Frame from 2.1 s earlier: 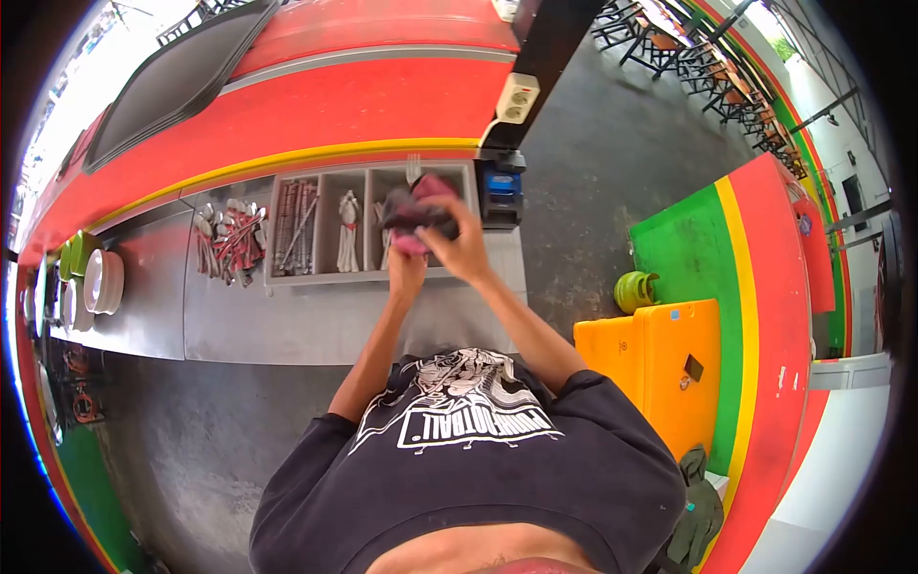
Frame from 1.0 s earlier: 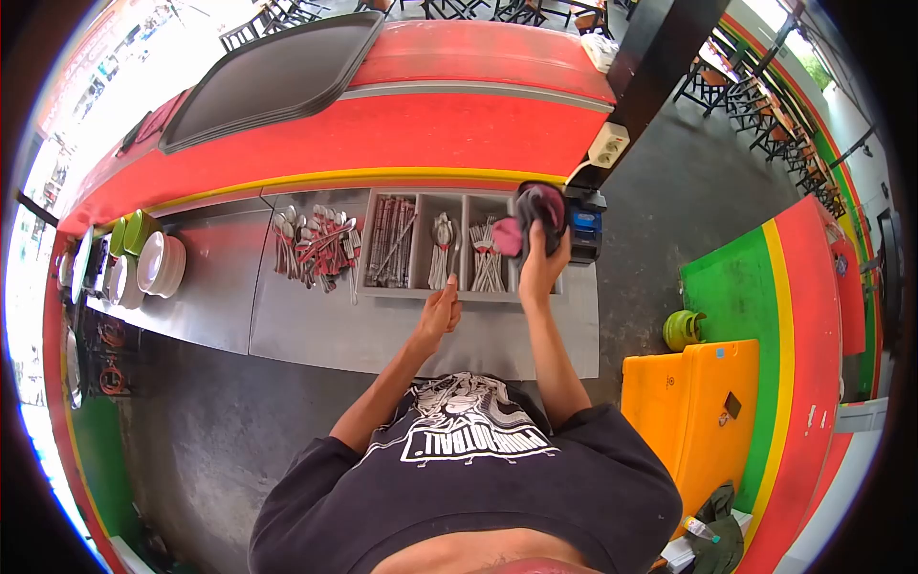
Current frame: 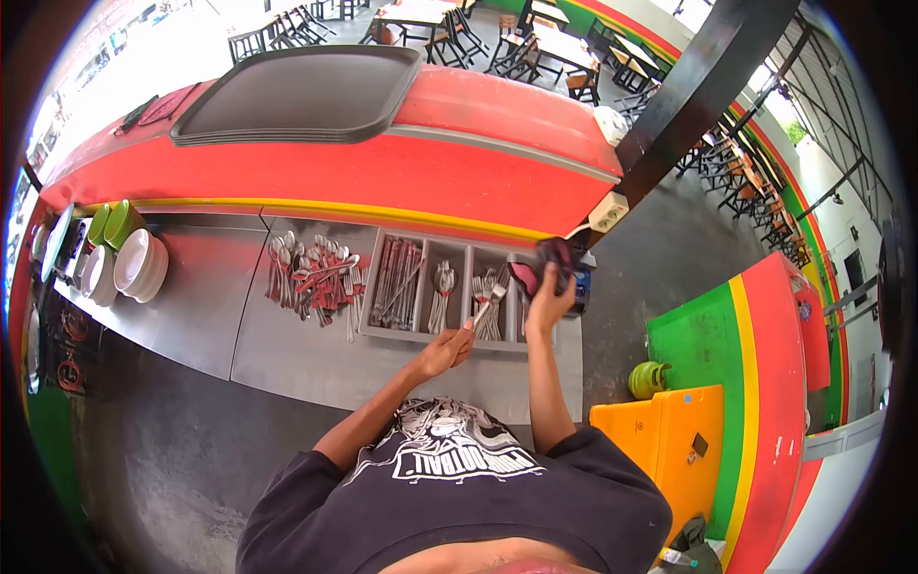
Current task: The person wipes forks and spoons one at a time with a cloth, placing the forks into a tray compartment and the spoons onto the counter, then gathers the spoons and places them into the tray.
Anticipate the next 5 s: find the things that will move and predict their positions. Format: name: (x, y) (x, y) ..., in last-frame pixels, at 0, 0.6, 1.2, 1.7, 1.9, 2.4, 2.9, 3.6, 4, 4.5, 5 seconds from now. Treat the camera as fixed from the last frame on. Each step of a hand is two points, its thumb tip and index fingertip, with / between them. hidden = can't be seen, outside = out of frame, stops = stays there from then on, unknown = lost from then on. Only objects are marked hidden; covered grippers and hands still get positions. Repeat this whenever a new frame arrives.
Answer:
dark gray and pink cloth: (549, 267) (489, 302) (540, 300) (532, 324) (530, 326) (480, 319) (456, 309) (466, 342) (407, 316) (451, 274) (448, 259)
metal fork: (486, 306) (493, 276) (478, 301) (485, 304) hidden hidden hidden hidden hidden hidden hidden
metal fork: hidden hidden hidden hidden hidden hidden hidden (345, 310) (390, 280) (432, 312) (427, 248)
left hand: (468, 320)/(454, 351) (475, 322)/(474, 322) (470, 316)/(461, 318) (490, 318)/(481, 317) (482, 318)/(475, 312) (372, 299)/(373, 300) (352, 328)/(342, 320) (344, 320)/(345, 327) (388, 319)/(389, 310) (422, 333)/(423, 330) (405, 282)/(410, 283)
right hand: (552, 264)/(562, 260) (492, 325)/(493, 302) (540, 305)/(549, 299) (533, 327)/(535, 324) (530, 328)/(533, 326) (478, 320)/(486, 318) (456, 312)/(464, 310) (472, 344)/(480, 335) (404, 339)/(411, 320) (447, 292)/(452, 273) (442, 279)/(453, 266)

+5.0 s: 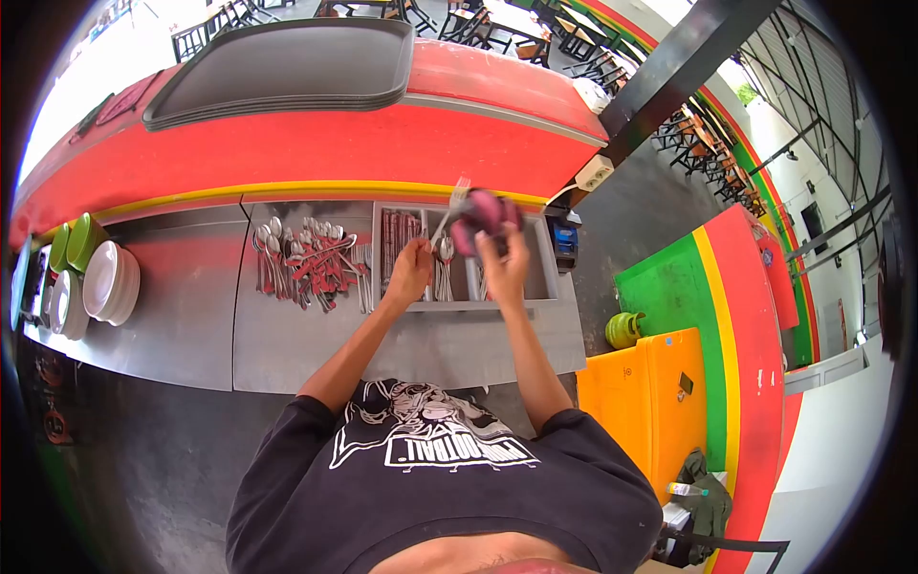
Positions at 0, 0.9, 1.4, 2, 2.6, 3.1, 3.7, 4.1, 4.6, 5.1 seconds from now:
dark gray and pink cloth: (483, 220) (502, 224) (483, 271) (565, 196) (539, 236) (545, 234) (495, 300) (502, 280) (493, 272) (461, 283)
metal fork: (448, 214) (423, 249) (487, 236) (513, 259) (525, 261) (501, 244) (492, 291) (491, 276) hidden hidden
left hand: (429, 249)/(432, 250) (419, 265)/(422, 296) (476, 284)/(471, 295) (513, 278)/(505, 293) (534, 267)/(529, 273) (492, 261)/(488, 287) (490, 295)/(485, 324) (486, 300)/(487, 325) (441, 287)/(449, 308) (366, 275)/(375, 286)
right hand: (480, 239)/(487, 227) (506, 227)/(510, 221) (481, 290)/(487, 268) (563, 199)/(568, 194) (538, 252)/(544, 233) (554, 235)/(563, 229) (498, 289)/(493, 294) (488, 271)/(498, 276) (486, 268)/(497, 268) (469, 261)/(466, 263)

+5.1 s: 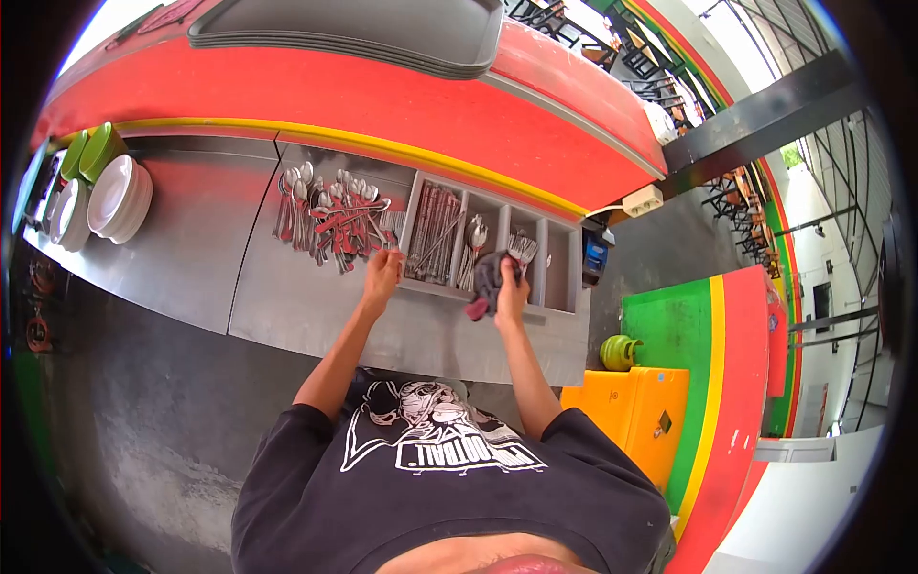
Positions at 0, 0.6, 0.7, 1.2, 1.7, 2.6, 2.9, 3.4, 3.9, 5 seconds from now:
dark gray and pink cloth: (492, 280) (428, 302) (432, 305) (465, 301) (489, 271) (658, 244) (622, 278) (620, 259) (656, 264) (633, 259)
metal fork: hidden hidden hidden (382, 249) (427, 244) (589, 258) (595, 230) (601, 286) (600, 274) (600, 317)
left hand: (396, 248)/(402, 261) (383, 266)/(375, 265) (382, 265)/(374, 266) (375, 258)/(380, 261) (433, 270)/(435, 256) (582, 288)/(579, 289) (592, 266)/(588, 263) (598, 302)/(592, 307) (602, 295)/(595, 314) (591, 338)/(580, 338)
right hand: (507, 260)/(501, 261) (449, 281)/(438, 279) (453, 286)/(442, 283) (489, 286)/(476, 279) (496, 281)/(497, 259) (661, 244)/(656, 242) (618, 289)/(625, 273) (613, 271)/(623, 257) (656, 268)/(654, 260) (634, 259)/(635, 253)

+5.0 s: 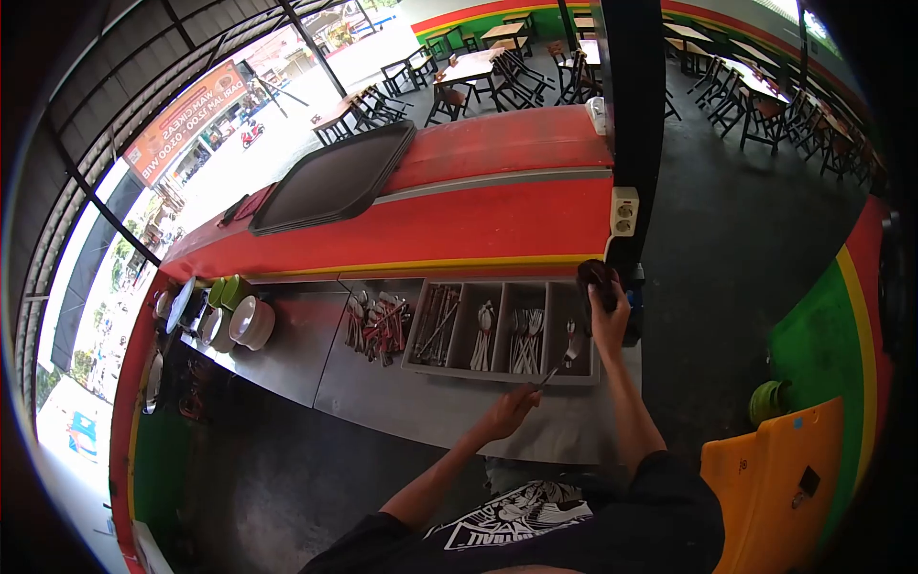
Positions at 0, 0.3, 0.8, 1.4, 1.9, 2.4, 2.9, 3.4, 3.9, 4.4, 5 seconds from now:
dark gray and pink cloth: (595, 287) (559, 318) (555, 336) (586, 280) (518, 369) (571, 308) (576, 315) (534, 354) (533, 352) (536, 356) (392, 344)
metal fork: (555, 370) (513, 337) (551, 363) (559, 362) (537, 328) (534, 361) (522, 335) (516, 332) (516, 338) hidden hidden
left hand: (535, 395)/(532, 398) (516, 373)/(519, 373) (548, 381)/(547, 386) (536, 399)/(537, 406) (520, 363)/(527, 364) (535, 371)/(532, 400) (517, 354)/(521, 375) (505, 346)/(508, 356) (522, 355)/(519, 357) (516, 352)/(512, 351) (397, 344)/(397, 345)
right hand: (592, 287)/(599, 278) (551, 328)/(560, 313) (561, 354)/(558, 330) (586, 279)/(592, 270) (528, 389)/(518, 364) (571, 322)/(568, 301) (575, 316)/(584, 301) (535, 358)/(541, 340) (532, 354)/(542, 340) (539, 350)/(548, 346) (391, 337)/(402, 330)

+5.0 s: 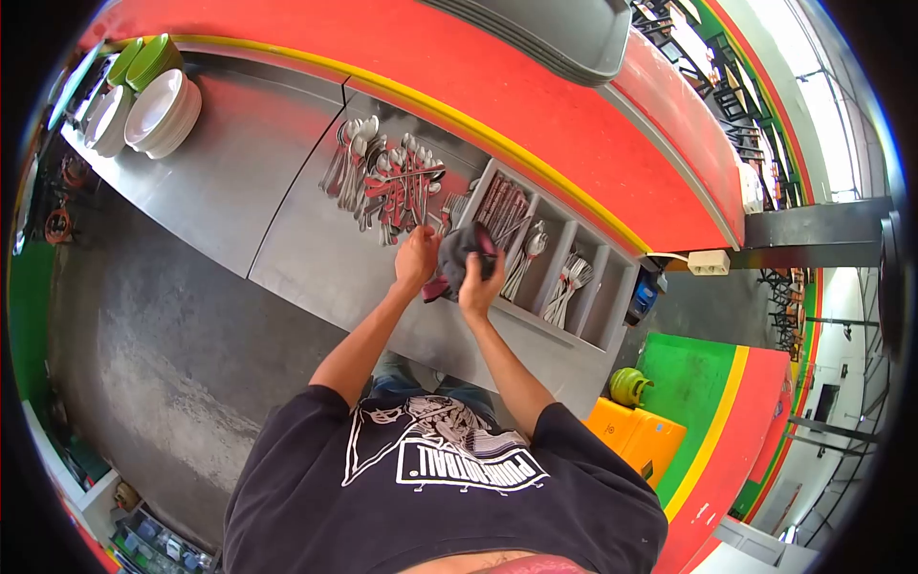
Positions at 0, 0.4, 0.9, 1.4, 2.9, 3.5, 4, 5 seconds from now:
dark gray and pink cloth: (463, 258) (434, 251) (437, 252) (444, 254) (521, 275) (645, 262) (647, 303) (678, 282)
left hand: (433, 236)/(427, 233) (432, 254)/(426, 245) (423, 260)/(418, 243) (432, 240)/(425, 242) (487, 262)/(497, 263) (615, 311)/(605, 318) (617, 319)/(614, 325) (601, 315)/(591, 323)
right hand: (474, 253)/(482, 243) (434, 253)/(446, 237) (436, 255)/(449, 238) (450, 250)/(461, 241) (509, 283)/(533, 259) (633, 269)/(654, 258) (636, 316)/(655, 302) (671, 286)/(682, 281)

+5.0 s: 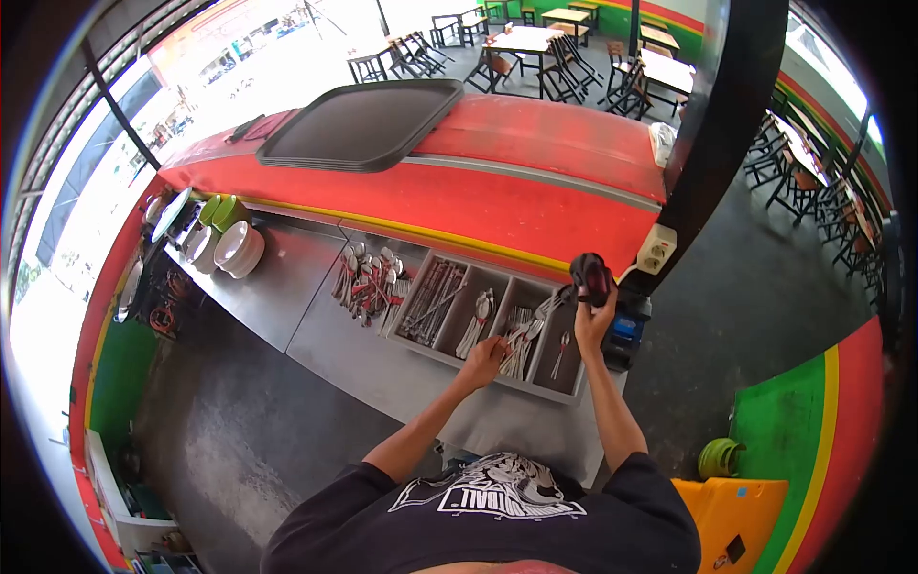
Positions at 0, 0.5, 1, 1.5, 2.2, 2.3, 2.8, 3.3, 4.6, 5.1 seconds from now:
dark gray and pink cloth: (590, 280) (507, 348) (554, 297) (507, 340) (547, 301) (553, 300) (510, 346) (603, 296) (548, 353) (531, 368)
metal fork: (526, 324) (533, 311) (513, 351) (510, 355) (506, 361) (500, 352) (505, 382) (522, 364) (498, 328) (512, 335)
left hand: (503, 339)/(504, 353) (508, 342)/(516, 353) (507, 353)/(496, 382) (510, 349)/(512, 338) (500, 371)/(498, 388) (492, 366)/(483, 383) (508, 391)/(502, 406) (506, 382)/(495, 407) (505, 349)/(507, 365) (511, 354)/(507, 350)
right hand: (581, 287)/(597, 278) (520, 361)/(514, 339) (561, 316)/(565, 294) (515, 355)/(511, 333) (549, 307)/(560, 291) (553, 307)/(561, 295) (516, 362)/(515, 344) (606, 298)/(617, 291) (547, 364)/(558, 351) (532, 378)/(547, 360)

